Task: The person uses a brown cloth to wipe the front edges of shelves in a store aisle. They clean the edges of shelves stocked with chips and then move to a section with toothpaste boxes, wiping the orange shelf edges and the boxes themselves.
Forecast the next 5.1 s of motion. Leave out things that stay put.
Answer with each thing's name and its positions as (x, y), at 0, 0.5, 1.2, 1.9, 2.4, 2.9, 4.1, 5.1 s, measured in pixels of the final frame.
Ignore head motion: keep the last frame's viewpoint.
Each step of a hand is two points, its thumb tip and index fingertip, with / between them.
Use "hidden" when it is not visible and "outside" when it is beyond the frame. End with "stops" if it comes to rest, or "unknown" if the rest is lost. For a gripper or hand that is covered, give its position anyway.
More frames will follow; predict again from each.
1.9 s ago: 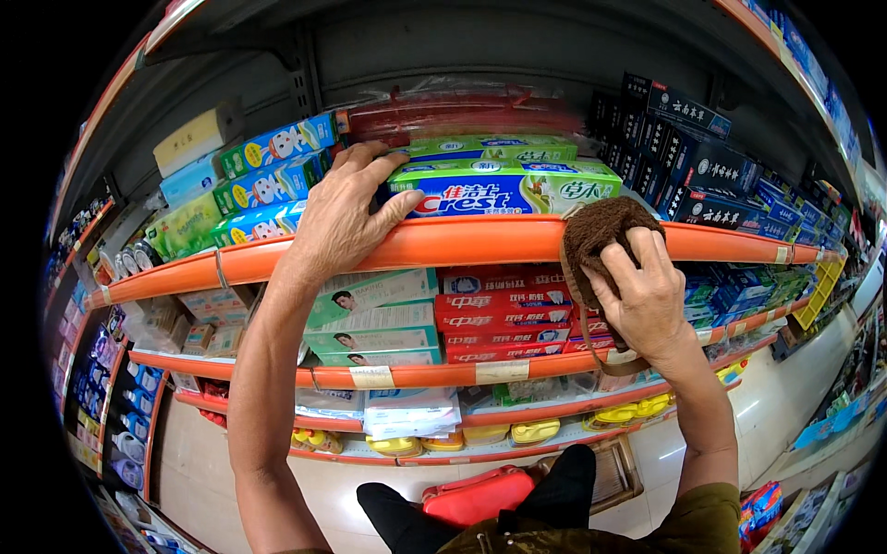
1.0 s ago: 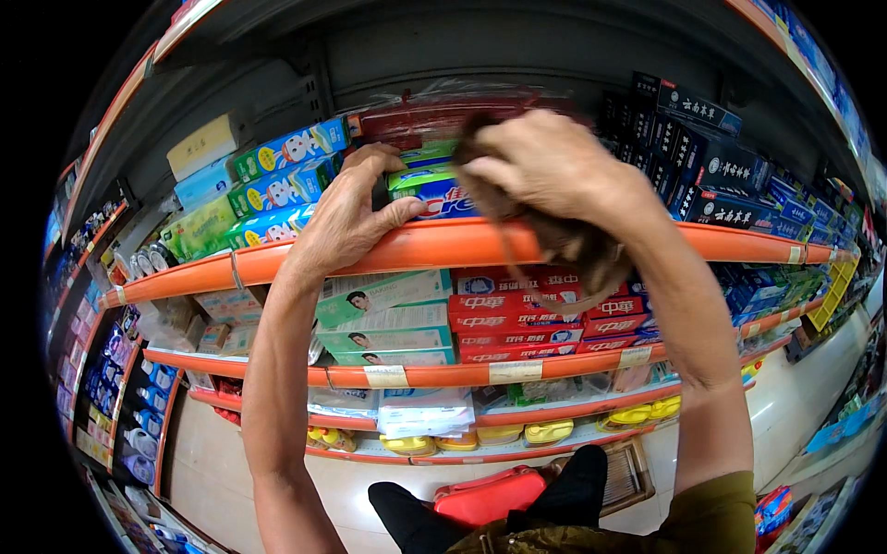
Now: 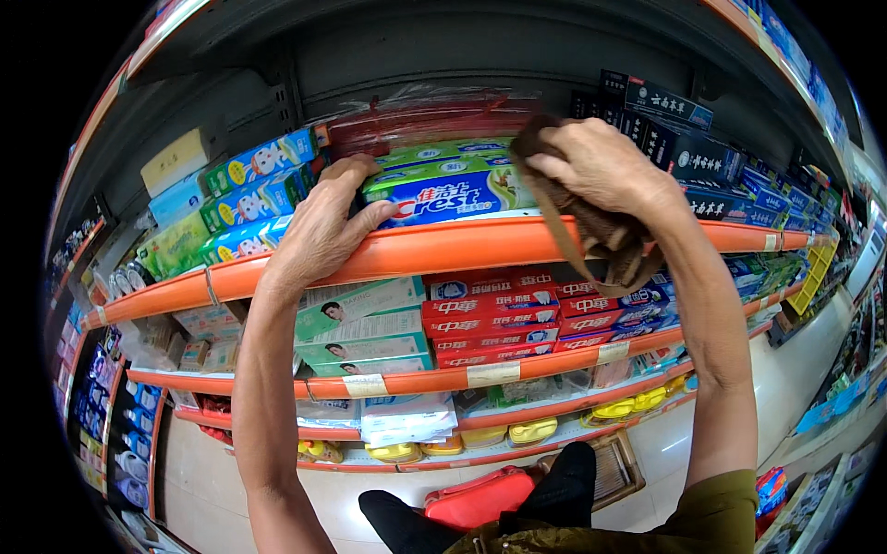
brown cloth: (582, 215) (526, 206) (711, 193) (478, 374) (581, 372) (585, 364) (647, 369) (655, 368)
left hand: (398, 207)/(374, 169) (402, 205)/(380, 170) (389, 198)/(369, 165) (390, 199)/(375, 149) (375, 193)/(366, 149) (371, 191)/(355, 148) (337, 192)/(328, 161) (320, 195)/(312, 162)
right hand: (536, 156)/(545, 157) (476, 164)/(482, 153) (701, 121)/(698, 106) (512, 382)/(508, 366) (589, 376)/(597, 358) (593, 368)/(600, 352) (652, 356)/(664, 339) (669, 345)/(677, 332)

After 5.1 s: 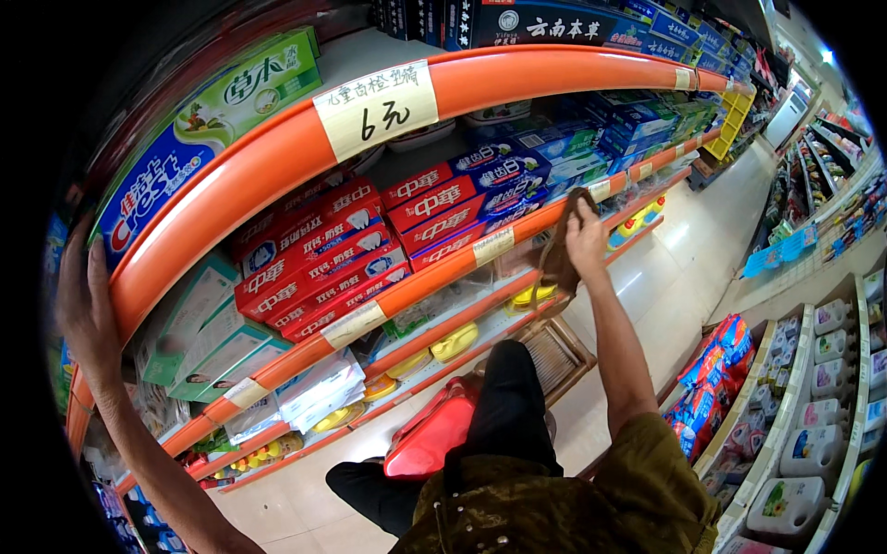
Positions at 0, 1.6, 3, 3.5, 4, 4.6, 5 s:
brown cloth: (563, 247) (571, 252) (525, 272) (562, 253) (574, 255) (478, 303) (430, 374)
right hand: (571, 216)/(578, 199) (578, 216)/(578, 196) (529, 255)/(524, 231) (562, 229)/(562, 208) (585, 219)/(588, 207) (469, 279)/(471, 257) (411, 344)/(412, 314)

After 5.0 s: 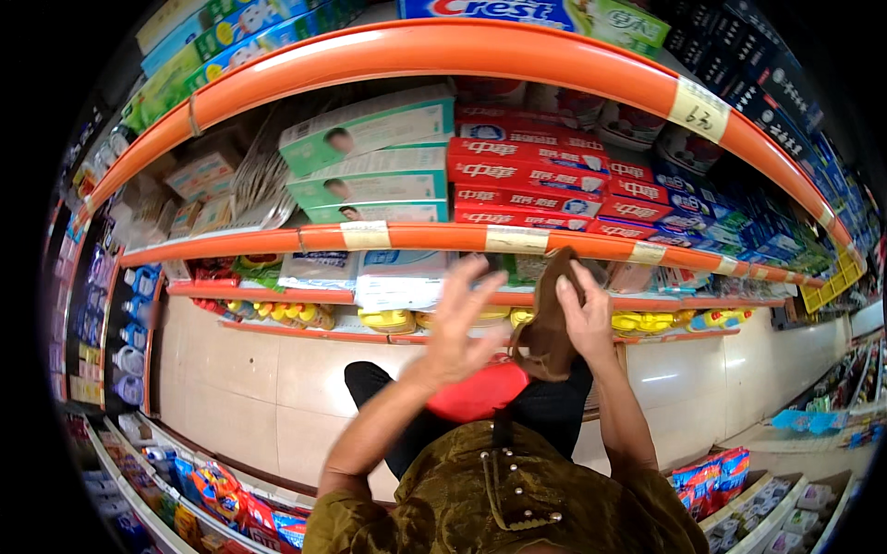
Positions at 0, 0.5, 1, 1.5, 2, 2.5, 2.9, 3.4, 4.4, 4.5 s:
brown cloth: (550, 319) (492, 275) (417, 244) (487, 264) (471, 278) (328, 265) (342, 274) (342, 295) (424, 387) (424, 387)
green and white NVR toothpaste box: (367, 132) (367, 132) (367, 132) (367, 132) (367, 132) (367, 132) (367, 132) (366, 129) (410, 301) (410, 301)
left hand: (506, 327)/(501, 277) (493, 292)/(476, 249) (421, 260)/(400, 222) (482, 284)/(474, 243) (477, 293)/(456, 251) (325, 266)/(300, 241) (335, 266)/(308, 239) (330, 286)/(317, 259) (412, 332)/(416, 297) (412, 334)/(417, 299)
right hand: (556, 284)/(564, 262) (516, 313)/(531, 266) (523, 371)/(520, 353) (576, 204)/(571, 190) (517, 127)/(519, 118) (525, 125)/(525, 118) (525, 125)/(526, 115) (416, 132)/(417, 85) (475, 325)/(491, 275) (476, 325)/(491, 276)

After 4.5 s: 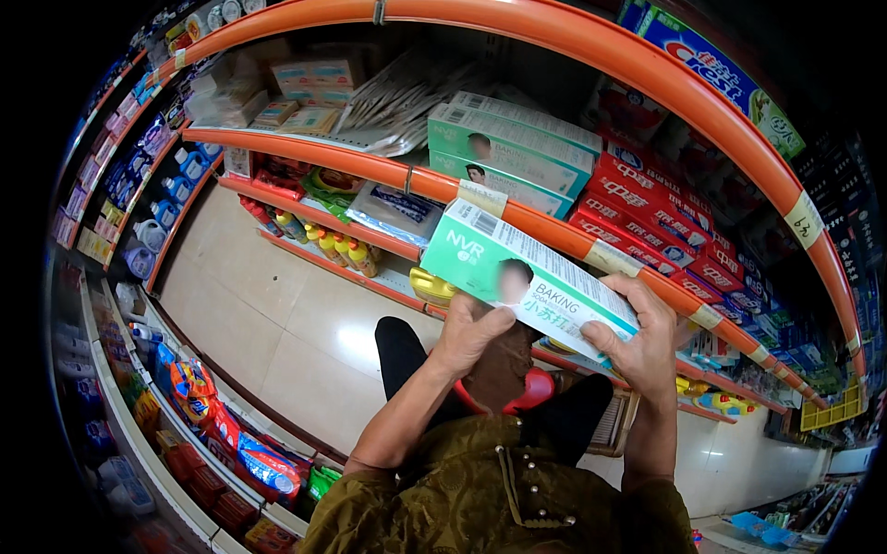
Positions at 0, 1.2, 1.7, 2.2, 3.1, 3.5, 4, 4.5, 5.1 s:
brown cloth: (499, 366) (504, 389) (509, 385) (515, 373) (562, 365) (579, 380) (648, 387) (659, 394) (664, 383)
green and white NVR toothpaste box: (528, 278) (541, 319) (529, 315) (530, 295) (557, 292) (559, 303) (539, 286) (548, 305) (543, 305)
left hand: (512, 310)/(519, 279) (489, 341)/(504, 304) (477, 326)/(502, 300) (486, 313)/(508, 287) (516, 303)/(530, 283) (524, 306)/(527, 282) (517, 300)/(511, 265) (532, 334)/(528, 279) (541, 342)/(529, 264)
right hand: (582, 324)/(606, 284) (626, 318)/(602, 308) (687, 289)/(634, 270) (538, 362)/(520, 333) (598, 359)/(572, 331) (636, 377)/(607, 341) (704, 429)/(696, 362) (669, 445)/(701, 378) (679, 422)/(715, 376)

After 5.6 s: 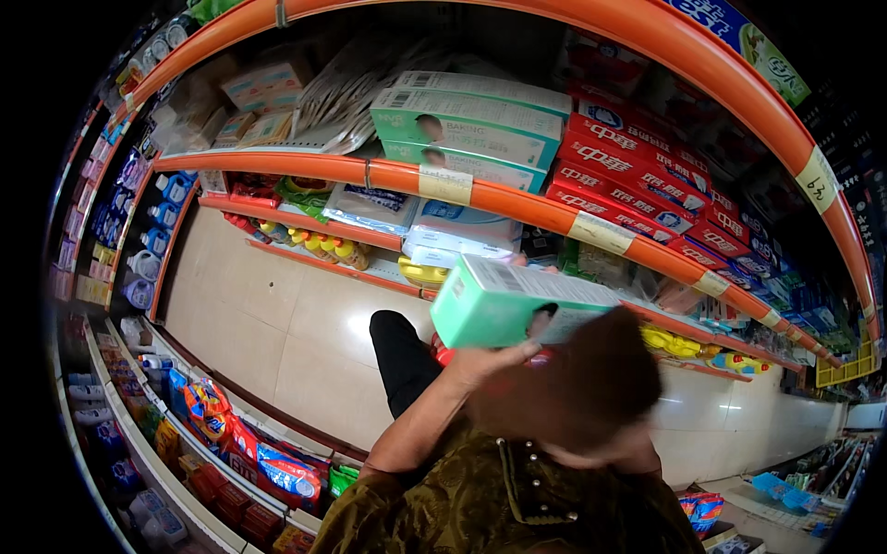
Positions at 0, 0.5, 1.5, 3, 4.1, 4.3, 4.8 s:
brown cloth: (579, 382) (575, 330) (593, 302) (568, 329) (530, 320) (541, 324) (563, 344)
green and white NVR toothpaste box: (520, 303) (496, 314) (495, 295) (499, 283) (503, 293) (507, 293) (502, 279)
left hand: (536, 350)/(518, 259) (512, 359)/(513, 278) (483, 330)/(472, 259) (507, 322)/(490, 276) (506, 315)/(498, 273) (510, 320)/(504, 273) (510, 335)/(501, 274)
right hand: (524, 405)/(547, 340) (544, 357)/(571, 306) (600, 310)/(613, 283) (587, 296)/(575, 296) (536, 345)/(531, 319) (536, 352)/(549, 316) (561, 357)/(573, 325)

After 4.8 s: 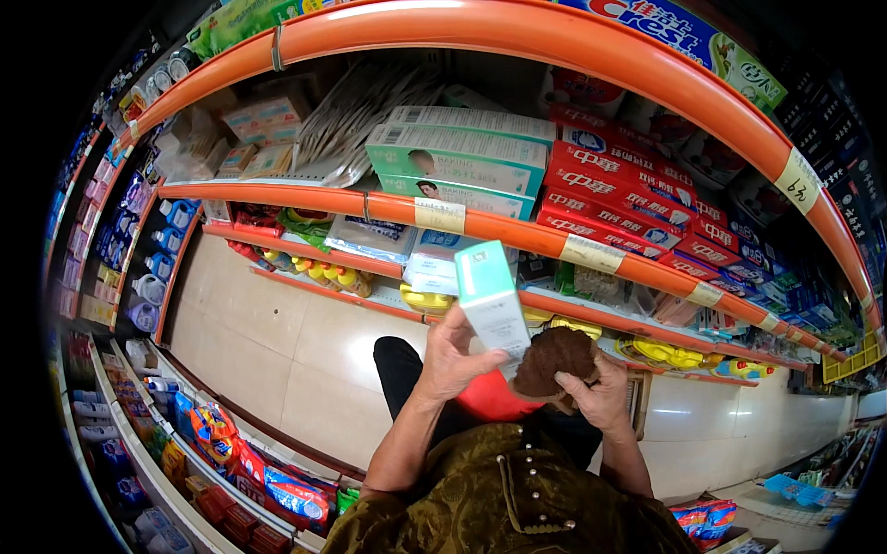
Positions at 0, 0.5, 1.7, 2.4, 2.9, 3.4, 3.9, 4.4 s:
brown cloth: (556, 363) (550, 393) (551, 393) (546, 390) (528, 370) (543, 379) (564, 382) (572, 384)
green and white NVR toothpaste box: (493, 305) (538, 330) (513, 345) (501, 334) (459, 299) (427, 115) (428, 109) (438, 105)
left hand: (503, 357)/(493, 300) (525, 369)/(506, 297) (449, 401)/(501, 291) (429, 343)/(433, 310) (371, 300)/(390, 275) (335, 110)/(356, 110) (353, 95)/(349, 117) (359, 100)/(358, 130)
right hand: (554, 375)/(564, 344) (557, 371)/(565, 370) (599, 360)/(576, 334) (579, 357)/(571, 333) (568, 353)/(552, 328) (569, 368)/(559, 348) (587, 372)/(577, 355) (596, 370)/(586, 360)

